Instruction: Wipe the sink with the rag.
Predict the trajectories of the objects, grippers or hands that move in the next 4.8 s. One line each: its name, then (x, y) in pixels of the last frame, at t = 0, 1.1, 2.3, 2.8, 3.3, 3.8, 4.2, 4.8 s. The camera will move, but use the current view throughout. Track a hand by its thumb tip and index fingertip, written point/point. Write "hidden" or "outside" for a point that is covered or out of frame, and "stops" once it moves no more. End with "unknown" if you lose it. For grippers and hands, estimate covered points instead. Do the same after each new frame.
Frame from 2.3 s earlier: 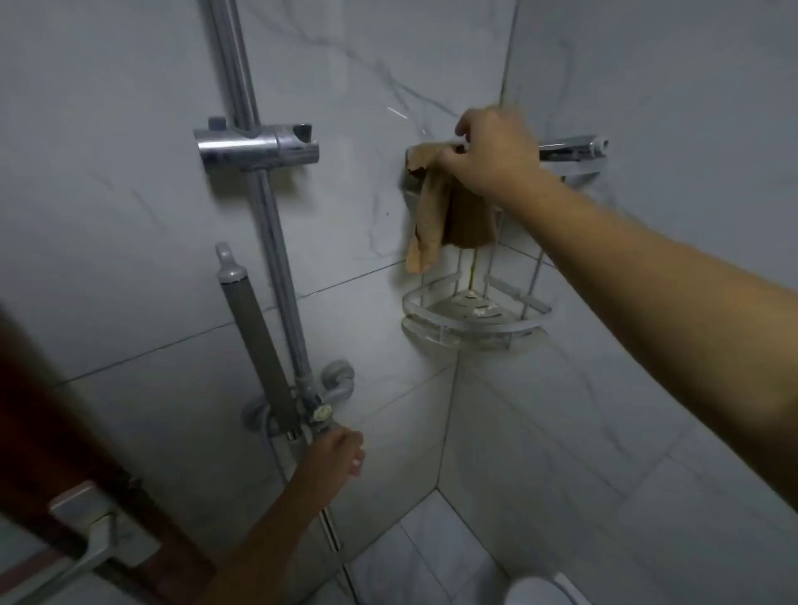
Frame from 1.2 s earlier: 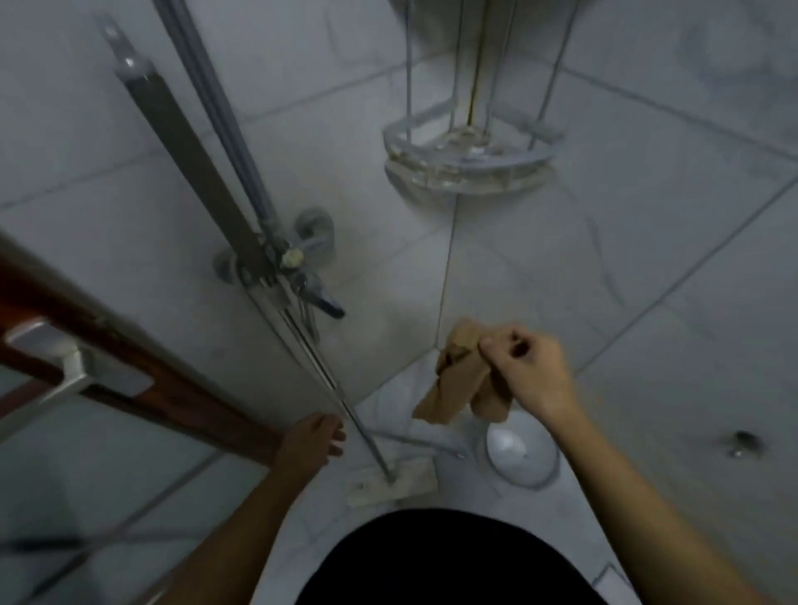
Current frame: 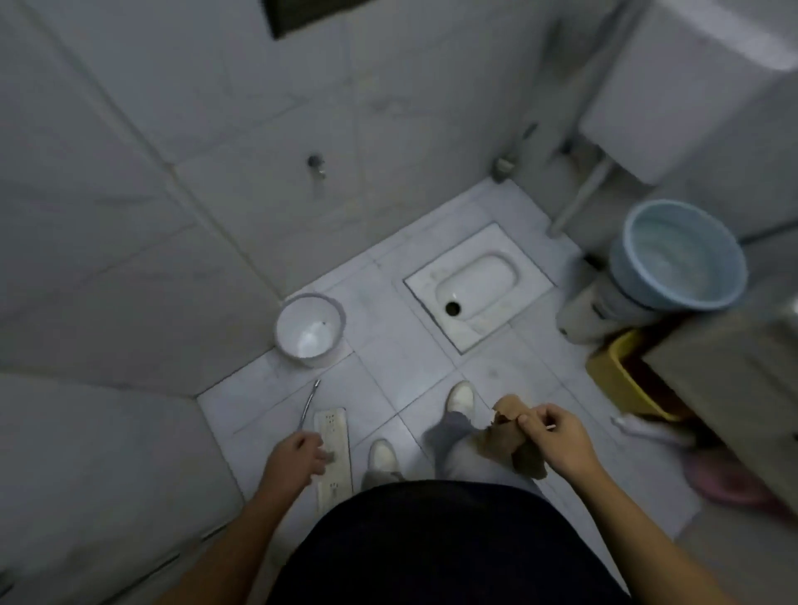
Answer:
brown rag: (511, 439) outside outside outside outside outside outside outside
left hand: (316, 442)/(324, 451) (547, 403)/(538, 417) outside outside outside outside outside outside
right hand: (521, 420)/(530, 432) outside outside outside outside outside outside outside

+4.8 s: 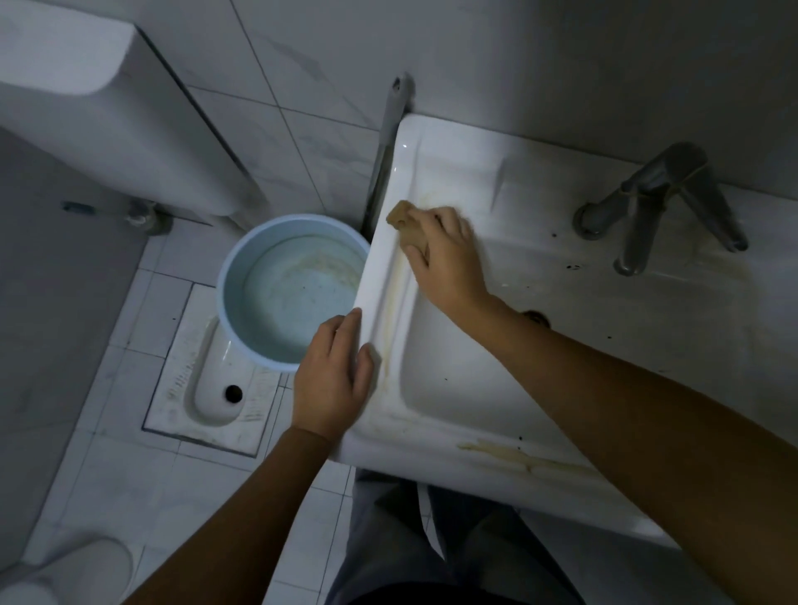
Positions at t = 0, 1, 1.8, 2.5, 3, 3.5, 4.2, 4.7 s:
brown rag: (409, 225) (423, 210) (412, 361) (420, 420) (519, 450) (432, 444) (638, 486) (733, 494)
left hand: (366, 343)/(356, 308) (366, 346)/(354, 311) (354, 435)/(345, 395) (349, 443)/(341, 395) (376, 444)/(373, 412) (394, 459)/(390, 432) (517, 471)/(499, 440) (523, 461)/(504, 447)
right hand: (415, 251)/(413, 215) (430, 226)/(422, 203) (409, 380)/(416, 341) (396, 438)/(397, 398) (513, 474)/(531, 444) (442, 468)/(437, 421) (640, 494)/(639, 461) (750, 526)/(757, 493)

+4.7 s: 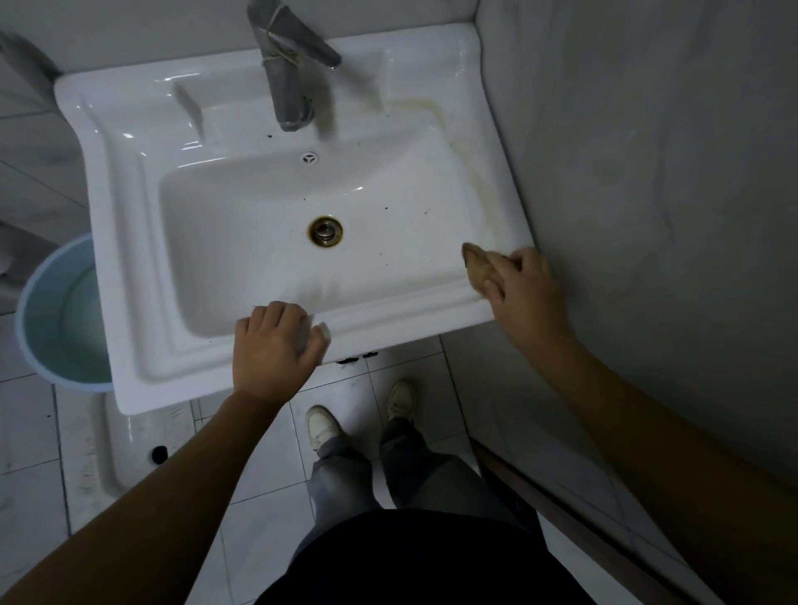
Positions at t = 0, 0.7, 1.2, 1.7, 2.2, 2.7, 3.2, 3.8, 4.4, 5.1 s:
brown rag: (479, 268) (424, 132) (418, 109) (359, 126) (332, 116) (332, 97) (429, 137) (421, 121) (448, 276) (219, 347)
left hand: (316, 328)/(300, 327) (317, 328)/(300, 325) (318, 326)/(301, 325) (317, 326)/(301, 325) (316, 328)/(303, 325) (318, 329)/(304, 328) (318, 328)/(300, 327) (317, 328)/(299, 326) (313, 327)/(296, 327) (184, 395)/(176, 370)
right hand: (494, 283)/(494, 258) (433, 136)/(437, 118) (428, 114)/(436, 91) (382, 141)/(378, 118) (348, 131)/(344, 112) (345, 104)/(340, 80) (460, 153)/(449, 138) (446, 123)/(438, 110) (458, 285)/(465, 267) (241, 363)/(235, 332)

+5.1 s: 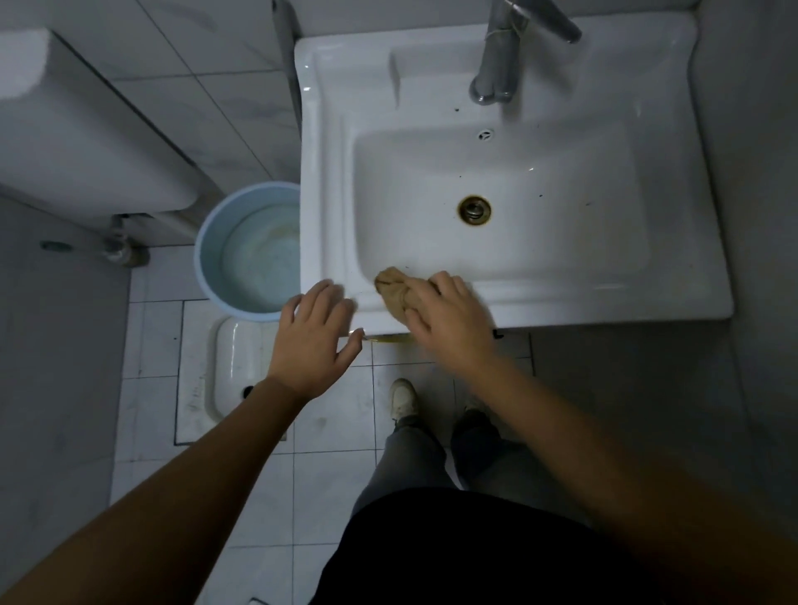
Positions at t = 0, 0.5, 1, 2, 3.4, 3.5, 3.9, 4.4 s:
brown rag: (397, 293) (443, 286) (531, 287) (617, 129) (459, 109) (454, 108) (422, 111) (404, 138)
left hand: (357, 330)/(348, 308) (358, 331)/(346, 309) (415, 320)/(400, 297) (434, 287)/(419, 290) (438, 288)/(422, 287) (437, 284)/(421, 280) (361, 286)/(350, 278) (356, 284)/(350, 275)
right hand: (414, 311)/(410, 282) (455, 305)/(459, 282) (540, 301)/(548, 278) (632, 133)/(634, 114) (460, 109)/(480, 76) (454, 110)/(470, 74) (423, 117)/(431, 88) (406, 144)/(404, 118)

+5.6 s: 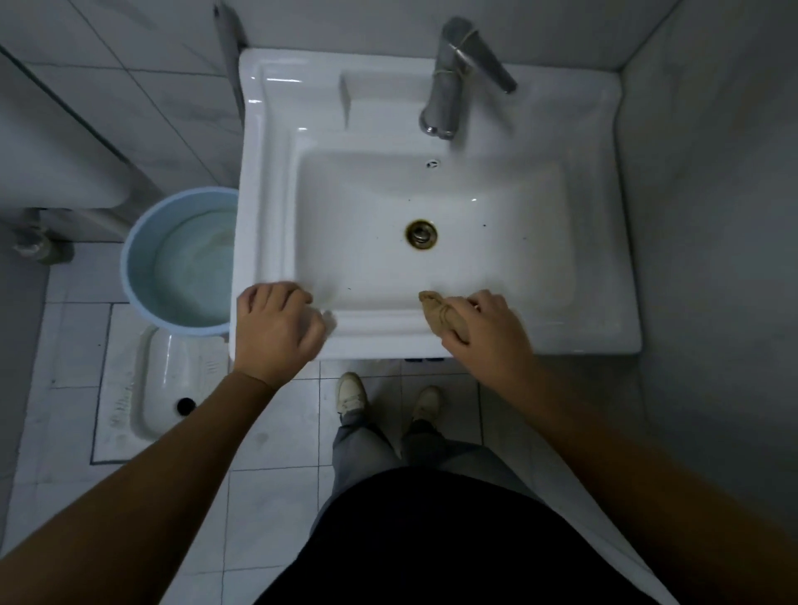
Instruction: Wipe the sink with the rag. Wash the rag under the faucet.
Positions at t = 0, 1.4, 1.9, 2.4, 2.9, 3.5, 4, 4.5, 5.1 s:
brown rag: (443, 316) (487, 271) (499, 200) (518, 206) (526, 210) (439, 209) (425, 193) (428, 197) (433, 197)
metal faucet lever: (483, 57) (483, 57) (487, 65) (484, 74) (479, 49) stops
left hand: (318, 314)/(305, 309) (362, 282)/(351, 274) (491, 92)/(478, 47) (507, 91)/(477, 70) (504, 62)/(482, 43) (412, 191)/(408, 204) (416, 179)/(417, 185) (412, 180)/(409, 183) (430, 180)/(422, 186)
right hand: (446, 334)/(449, 304) (474, 275)/(481, 274) (489, 206)/(497, 207) (507, 211)/(513, 210) (517, 217)/(519, 215) (446, 196)/(442, 200) (435, 176)/(434, 181) (451, 180)/(453, 194) (436, 178)/(440, 188)

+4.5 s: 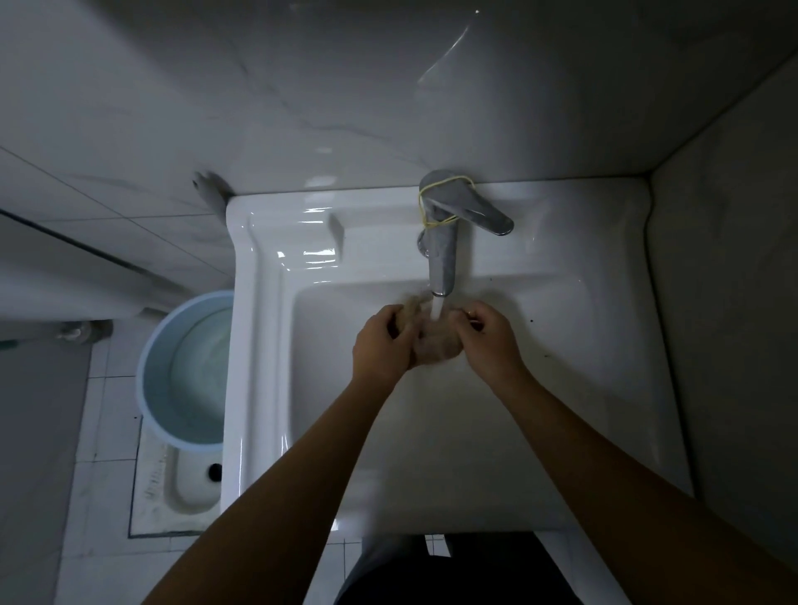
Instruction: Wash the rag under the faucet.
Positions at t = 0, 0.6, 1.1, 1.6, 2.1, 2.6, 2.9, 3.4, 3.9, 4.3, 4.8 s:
brown rag: (431, 334) (435, 341) (429, 317) (432, 328) (433, 336) (430, 334) (427, 328) (429, 323) (431, 324) (424, 321) (439, 334)
left hand: (412, 318)/(410, 315) (431, 327)/(422, 333) (371, 281)/(364, 290) (422, 308)/(434, 309) (413, 302)/(418, 306) (412, 297)/(429, 315) (420, 309)/(422, 327) (382, 313)/(382, 322) (423, 331)/(433, 305) (405, 320)/(409, 317) (429, 305)/(446, 314)
right hand: (456, 315)/(460, 330) (438, 317)/(445, 322) (483, 295)/(480, 286) (468, 313)/(451, 306) (438, 311)/(424, 310) (434, 294)/(425, 311) (443, 296)/(435, 306) (459, 311)/(445, 303) (452, 310)/(449, 316) (435, 322)/(424, 308) (434, 309)/(424, 323)

